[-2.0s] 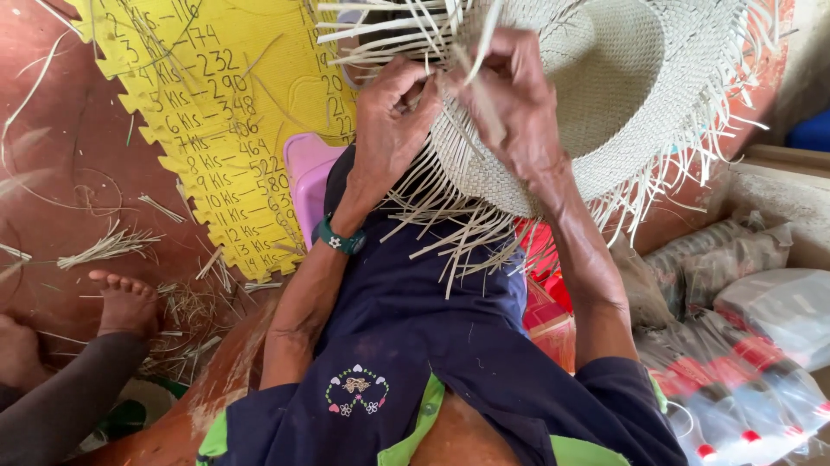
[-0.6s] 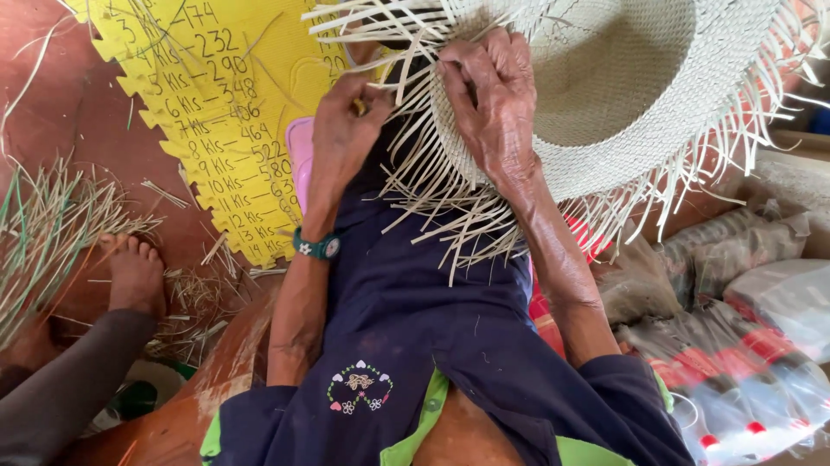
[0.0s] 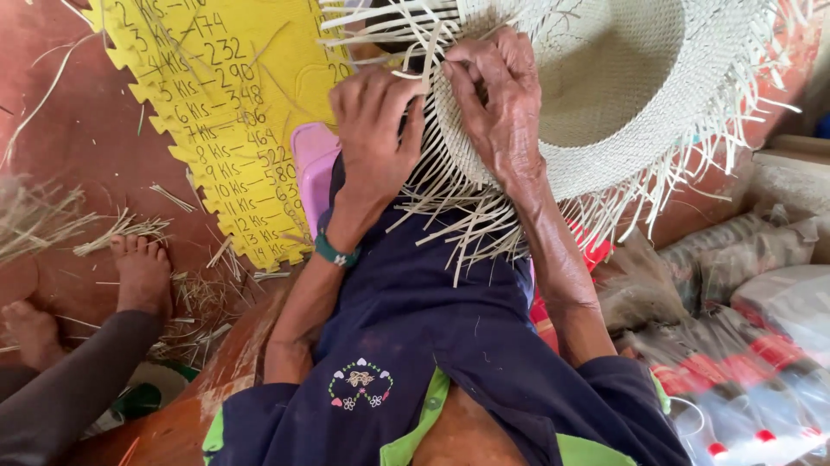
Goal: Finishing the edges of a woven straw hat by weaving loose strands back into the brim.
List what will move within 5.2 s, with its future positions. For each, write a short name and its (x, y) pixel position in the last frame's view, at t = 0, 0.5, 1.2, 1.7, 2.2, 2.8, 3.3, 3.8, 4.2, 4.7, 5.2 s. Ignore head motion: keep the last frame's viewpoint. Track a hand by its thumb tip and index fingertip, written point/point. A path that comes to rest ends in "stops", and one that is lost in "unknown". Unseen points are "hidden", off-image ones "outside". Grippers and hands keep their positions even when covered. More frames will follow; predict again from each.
woven straw hat: (599, 58) (594, 54) (597, 57) (602, 65) (600, 64) (604, 66) (611, 69) (614, 65) (617, 61) (613, 64) (609, 67)
left hand: (421, 96)/(418, 85) (423, 81)/(418, 64) (336, 136)/(334, 146) (417, 80)/(426, 69) (443, 75)/(446, 73) (486, 77)/(435, 97) (465, 82)/(456, 89) (453, 81)/(452, 74) (472, 85)/(462, 91) (446, 80)/(434, 64) (455, 79)/(442, 92)
right hand: (447, 58)/(451, 59) (449, 60)/(452, 67) (441, 64)/(442, 71) (450, 65)/(457, 66) (452, 65)/(454, 59) (488, 79)/(489, 67) (479, 85)/(482, 79) (469, 83)/(468, 67) (481, 102)/(466, 95) (473, 91)/(466, 70) (478, 81)/(481, 54)

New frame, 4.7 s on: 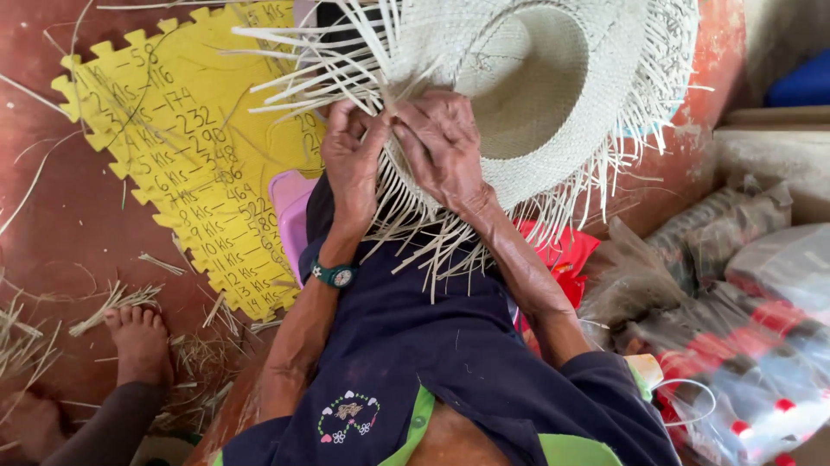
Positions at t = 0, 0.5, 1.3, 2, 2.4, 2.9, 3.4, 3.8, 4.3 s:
woven straw hat: (521, 80) (515, 84) (510, 84) (504, 85) (506, 87) (500, 93) (500, 90) stops
left hand: (383, 117)/(371, 105) (387, 115)/(379, 128) (375, 109)/(375, 134) (367, 121)/(369, 128) (359, 125)/(365, 133) (368, 137)/(364, 143) (368, 141)/(370, 145) (367, 135)/(370, 135) (368, 130)/(372, 141)
right hand: (405, 122)/(395, 106) (407, 114)/(401, 91) (382, 171)/(347, 173) (382, 135)/(381, 102) (381, 134)/(375, 105) (383, 135)/(386, 139) (380, 139)/(385, 142) (372, 121)/(383, 123) (412, 79)/(413, 96)

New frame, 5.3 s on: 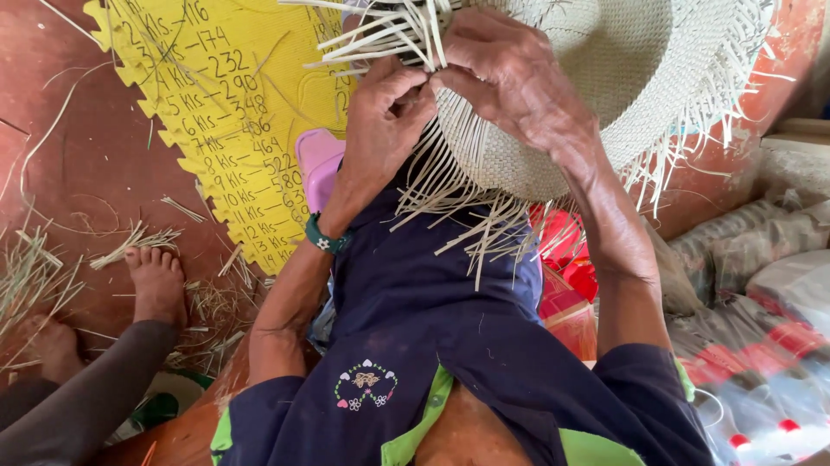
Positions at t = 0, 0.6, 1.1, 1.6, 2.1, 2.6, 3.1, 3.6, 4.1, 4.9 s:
left hand: (437, 90)/(438, 80) (436, 88)/(437, 84) (444, 80)/(443, 72) (440, 80)/(438, 92) (443, 82)/(444, 90) (452, 83)/(441, 99) (444, 85)/(437, 101) (452, 85)/(416, 117) (452, 85)/(435, 108) (458, 86)/(449, 98)
right hand: (431, 77)/(429, 64) (441, 50)/(428, 60) (445, 71)/(444, 46) (441, 56)/(442, 56) (470, 79)/(454, 80) (483, 49)/(477, 56) (453, 63)/(439, 55) (457, 37)/(398, 27) (463, 75)/(439, 53) (469, 38)/(446, 6)

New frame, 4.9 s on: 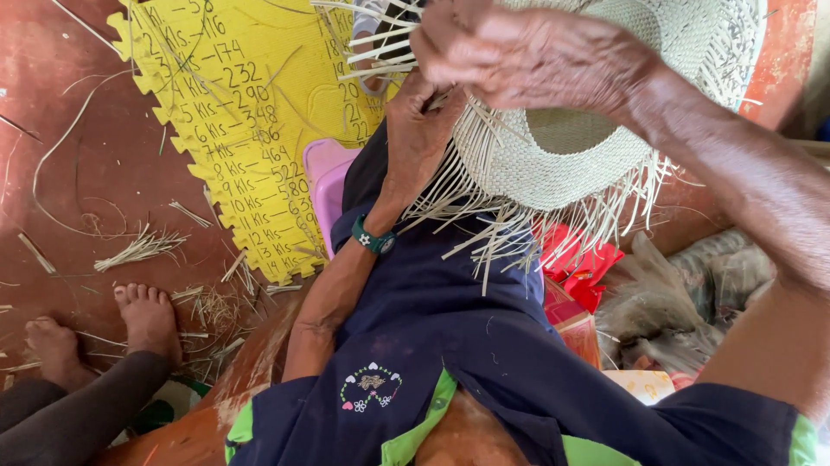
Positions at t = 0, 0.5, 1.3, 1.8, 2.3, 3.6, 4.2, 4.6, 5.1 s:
left hand: (465, 88)/(457, 100) (459, 89)/(443, 114) (460, 89)/(450, 111) (463, 84)/(433, 119) (466, 91)/(460, 79) (452, 88)/(443, 101) (443, 93)/(436, 98) (443, 100)/(447, 105) (445, 99)/(448, 107)
right hand: (479, 40)/(458, 10) (482, 71)/(485, 64) (462, 58)/(467, 62) (490, 127)/(472, 125) (503, 111)/(488, 101) (467, 127)/(470, 108) (461, 108)/(465, 103) (460, 99)/(471, 104) (463, 84)/(467, 88)

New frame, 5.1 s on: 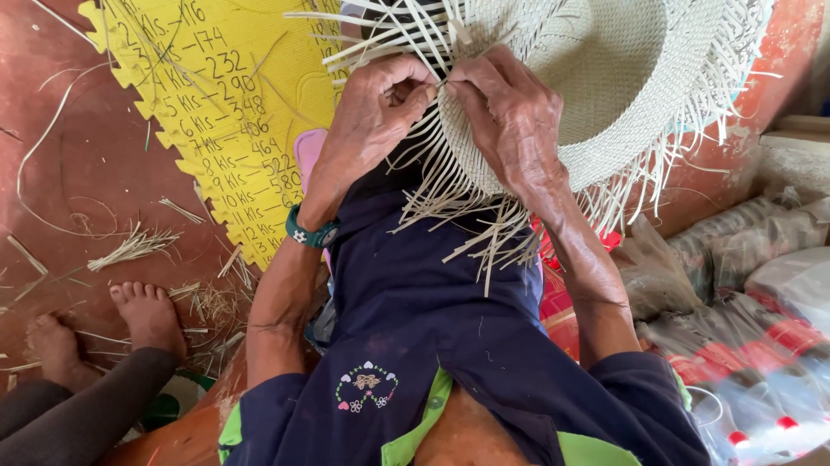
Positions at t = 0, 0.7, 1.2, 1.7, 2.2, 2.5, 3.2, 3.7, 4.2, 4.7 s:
left hand: (432, 92)/(435, 100) (440, 87)/(437, 96) (437, 87)/(429, 96) (444, 88)/(442, 91) (441, 85)/(440, 92) (440, 81)/(446, 89) (448, 79)/(448, 81) (443, 80)/(441, 92) (444, 77)/(449, 93) (441, 73)/(446, 83)
right hand: (451, 76)/(455, 80) (509, 37)/(505, 61) (471, 95)/(448, 74) (445, 64)/(442, 67) (450, 90)/(447, 85) (458, 83)/(445, 81) (447, 65)/(447, 40) (452, 45)/(446, 55) (464, 68)/(454, 61) (464, 45)/(469, 40)

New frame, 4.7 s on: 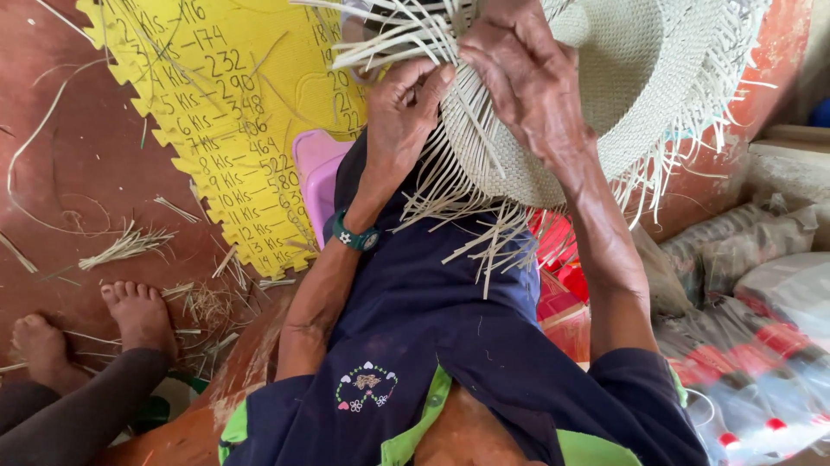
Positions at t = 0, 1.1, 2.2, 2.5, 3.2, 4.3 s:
left hand: (449, 76)/(452, 86) (458, 81)/(448, 77) (457, 68)/(440, 50) (448, 74)/(416, 38) (444, 82)/(437, 82) (423, 103)/(436, 96)
right hand: (472, 49)/(476, 44) (473, 90)/(468, 63) (464, 92)/(481, 57) (466, 80)/(475, 48) (458, 113)/(448, 84) (453, 76)/(462, 74)

